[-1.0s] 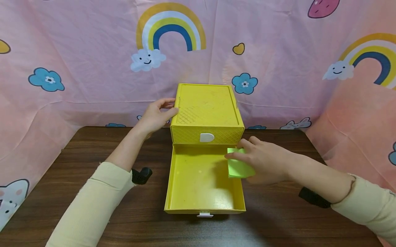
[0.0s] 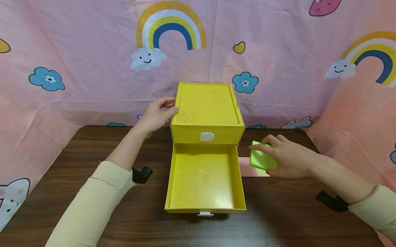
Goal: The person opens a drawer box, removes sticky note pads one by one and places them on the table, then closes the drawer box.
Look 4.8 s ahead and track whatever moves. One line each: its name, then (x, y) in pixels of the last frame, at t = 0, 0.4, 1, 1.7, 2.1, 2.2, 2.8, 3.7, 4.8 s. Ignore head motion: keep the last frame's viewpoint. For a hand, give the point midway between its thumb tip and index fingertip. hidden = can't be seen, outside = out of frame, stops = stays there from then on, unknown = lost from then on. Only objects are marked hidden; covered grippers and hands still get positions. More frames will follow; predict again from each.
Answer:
bright green sticky note pad: (263, 156) (266, 156) (271, 155) (281, 160) (282, 162) (282, 162) (282, 164) stops
right hand: (252, 161) (255, 158) (261, 157) (272, 160) (274, 160) (275, 161) stops

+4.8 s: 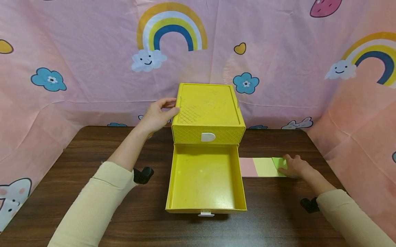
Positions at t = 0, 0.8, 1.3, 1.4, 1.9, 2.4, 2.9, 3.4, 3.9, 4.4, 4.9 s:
right hand: (276, 164) (275, 160) (266, 156) (265, 156) (253, 155) (242, 160) (229, 172) (214, 192) (202, 210) (197, 220) (196, 215)

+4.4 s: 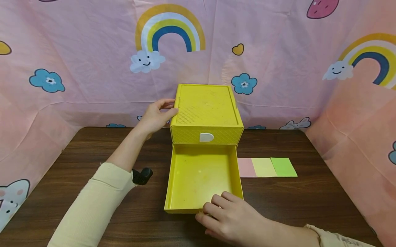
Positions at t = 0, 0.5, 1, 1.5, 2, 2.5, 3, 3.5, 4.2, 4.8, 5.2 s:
yellow drawer with white handle: (204, 181) (204, 181) (204, 181) (205, 181) (205, 181) (205, 176) (205, 170) (205, 164) (205, 158) (205, 154) (204, 153)
right hand: (195, 220) (195, 215) (198, 214) (198, 213) (197, 213) (198, 205) (200, 192) (202, 178) (198, 163) (197, 154) (196, 153)

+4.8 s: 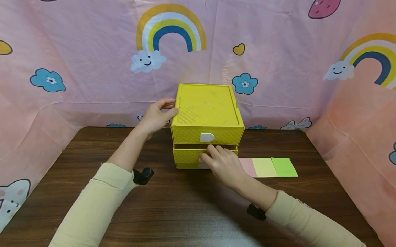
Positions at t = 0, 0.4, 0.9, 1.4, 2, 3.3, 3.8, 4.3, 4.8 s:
right hand: (197, 155) (196, 154) (198, 151) (199, 152) (199, 151) (197, 160) (194, 167) (195, 167) (198, 165)

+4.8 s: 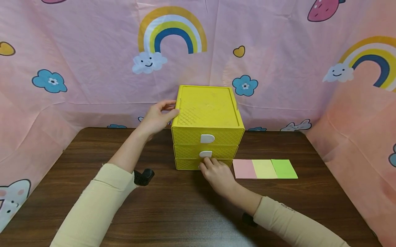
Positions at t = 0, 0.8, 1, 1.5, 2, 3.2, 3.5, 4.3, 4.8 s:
yellow drawer with white handle: (204, 165) (204, 165) (204, 165) (204, 165) (204, 166) (204, 171) (204, 172) (205, 177) (205, 178)
right hand: (199, 166) (197, 164) (197, 164) (197, 165) (197, 166) (198, 175) (198, 177) (198, 187) (201, 189)

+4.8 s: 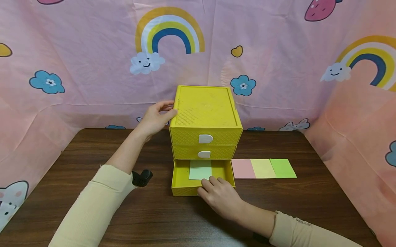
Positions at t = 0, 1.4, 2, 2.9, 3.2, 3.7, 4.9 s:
yellow drawer with white handle: (203, 178) (203, 184) (203, 188) (202, 193) (202, 193) (204, 196) (204, 196)
right hand: (199, 189) (200, 203) (200, 210) (197, 220) (199, 221) (199, 225) (190, 205)

